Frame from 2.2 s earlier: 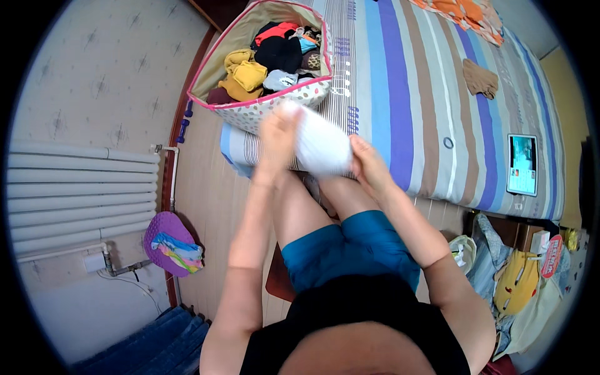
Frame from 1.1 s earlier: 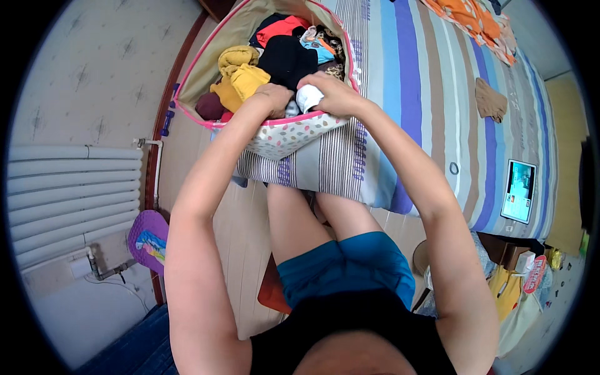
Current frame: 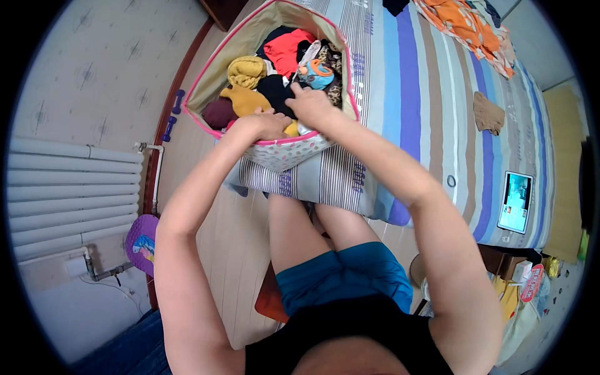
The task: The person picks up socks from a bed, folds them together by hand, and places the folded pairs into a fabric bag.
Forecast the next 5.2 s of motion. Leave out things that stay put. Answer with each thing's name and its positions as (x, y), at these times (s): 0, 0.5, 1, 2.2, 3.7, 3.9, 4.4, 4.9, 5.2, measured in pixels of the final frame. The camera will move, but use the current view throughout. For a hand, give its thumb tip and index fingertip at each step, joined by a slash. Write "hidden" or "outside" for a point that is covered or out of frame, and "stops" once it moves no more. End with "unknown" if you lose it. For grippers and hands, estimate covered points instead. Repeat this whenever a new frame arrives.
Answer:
polka-dot fabric bag with pink trim: (274, 86) (274, 86) (274, 86) (284, 79) (266, 89) stops
blue-gray hair tie: (451, 181) (451, 181) (451, 181) (480, 185) hidden hidden outside outside outside
bright yellow folded socks: (292, 128) (282, 119) stops
left hand: (285, 136)/(285, 120) (283, 100)/(288, 87) (302, 100)/(296, 88) (323, 140)/(322, 129) (331, 41)/(312, 35) (331, 41)/(312, 36) (332, 43)/(312, 38) stops
right hand: (296, 105)/(293, 101) (302, 84)/(301, 79) (323, 92)/(316, 81) (473, 179)/(481, 179) (482, 185)/(487, 191) (477, 178)/(475, 182) outside outside outside

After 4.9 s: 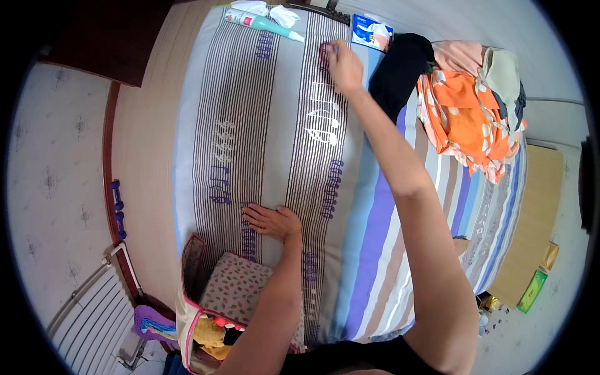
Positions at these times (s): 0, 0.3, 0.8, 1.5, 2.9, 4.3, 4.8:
tan socks: (461, 247) (461, 247) (461, 247) (461, 247) (461, 247) (358, 332) (401, 216)
long black garment: (398, 75) (398, 75) (426, 87) (364, 74) (350, 66) hidden hidden
left hand: (277, 203)/(250, 203) (280, 203)/(252, 202) (280, 203)/(252, 201) (275, 203)/(249, 201) (271, 200)/(246, 199) (331, 322)/(326, 309) (297, 312)/(279, 310)
right hand: (325, 51)/(331, 47) (335, 71)/(351, 45) (436, 113)/(443, 99) (331, 82)/(334, 61) (371, 287)/(385, 273) (352, 331)/(348, 326) (390, 209)/(409, 192)

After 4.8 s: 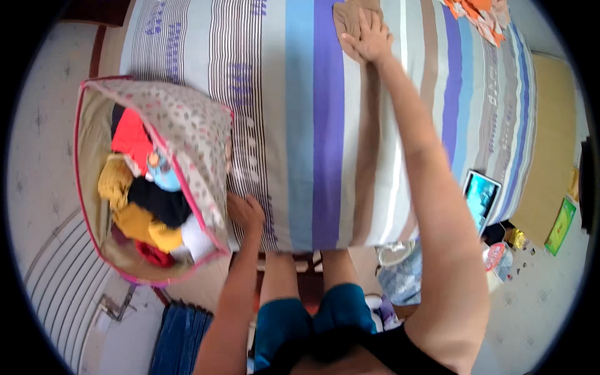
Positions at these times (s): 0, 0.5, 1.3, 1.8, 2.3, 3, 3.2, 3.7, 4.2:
tan socks: (356, 23) (352, 31) (343, 256) (344, 39) (354, 255) (396, 60) (398, 71) (361, 302) (225, 20)
left hand: (248, 191)/(222, 187) (248, 195)/(222, 184) (259, 197)/(250, 179) (258, 205)/(250, 185) (257, 202)/(249, 184) (260, 206)/(250, 186) (260, 205)/(252, 185) (266, 200)/(258, 180) (273, 200)/(265, 180)
right hand: (347, 31)/(365, 10) (354, 18)/(355, 6) (349, 228)/(341, 205) (349, 45)/(351, 31) (361, 223)/(354, 216) (397, 66)/(400, 50) (401, 78)/(403, 63) (374, 269)/(369, 265) (263, 27)/(245, 14)

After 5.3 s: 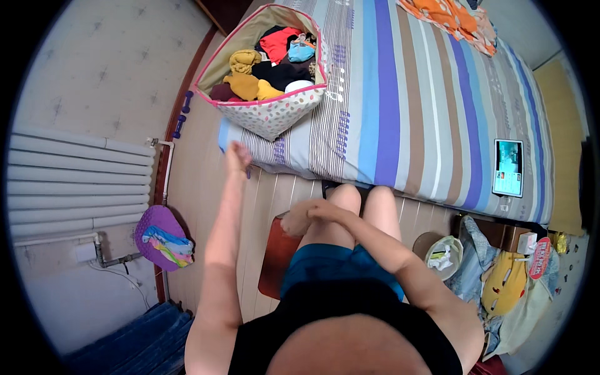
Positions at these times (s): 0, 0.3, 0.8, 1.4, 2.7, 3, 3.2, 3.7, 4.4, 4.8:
polka-dot fabric bag with pink trim: (265, 72) (265, 67) (262, 85) (273, 77) outside stops
tan socks: (298, 219) (333, 113) (319, 79) (338, 74) (339, 40) (300, 19) (305, 24) (268, 163) (285, 21) (285, 20)
left hand: (236, 139)/(242, 138) (201, 81)/(204, 88) (200, 116)/(204, 120) (212, 64)/(209, 76) (271, 130)/(243, 132) unknown
right hand: (308, 208)/(306, 205) (337, 73)/(322, 89) (305, 56)/(314, 61) (334, 50)/(342, 61) (345, 18)/(338, 28) (300, 25)/(299, 17) (304, 34)/(300, 22) (270, 154)/(277, 155) (281, 24)/(283, 17) (280, 24)/(284, 18)

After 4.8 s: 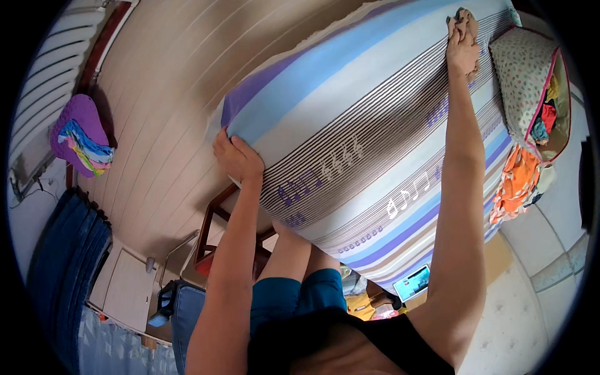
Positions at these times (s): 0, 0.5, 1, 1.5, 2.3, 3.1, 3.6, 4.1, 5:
tan socks: (463, 33) (280, 170) (280, 267) (385, 212) (263, 196) (366, 233) (400, 262) (412, 264) (412, 264)
left hand: (234, 132)/(221, 126) (220, 118)/(212, 106) (202, 157)/(210, 153) (217, 109)/(211, 95) (210, 89)/(205, 85) (246, 165)/(240, 143) (225, 126)/(199, 113) (334, 39)/(296, 21) (340, 124)/(358, 106)
right hand: (453, 27)/(464, 25) (275, 145)/(276, 134) (305, 259)/(298, 245) (377, 210)/(392, 205) (251, 162)/(257, 152) (356, 226)/(369, 222) (379, 237)/(398, 238) (328, 236)/(358, 227) (336, 229)/(362, 220)

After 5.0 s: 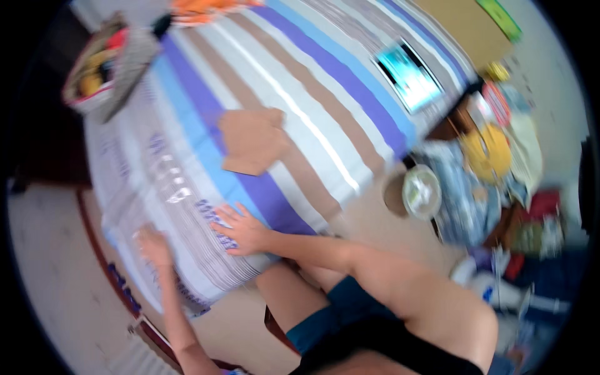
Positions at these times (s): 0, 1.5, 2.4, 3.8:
tan socks: (253, 141) (398, 234) (423, 244) (398, 243)
left hand: (160, 233)/(145, 223) (236, 265)/(214, 236) unknown
right hand: (234, 244)/(219, 219) (402, 230)/(396, 229) (418, 235)/(416, 227) (387, 236)/(386, 236)

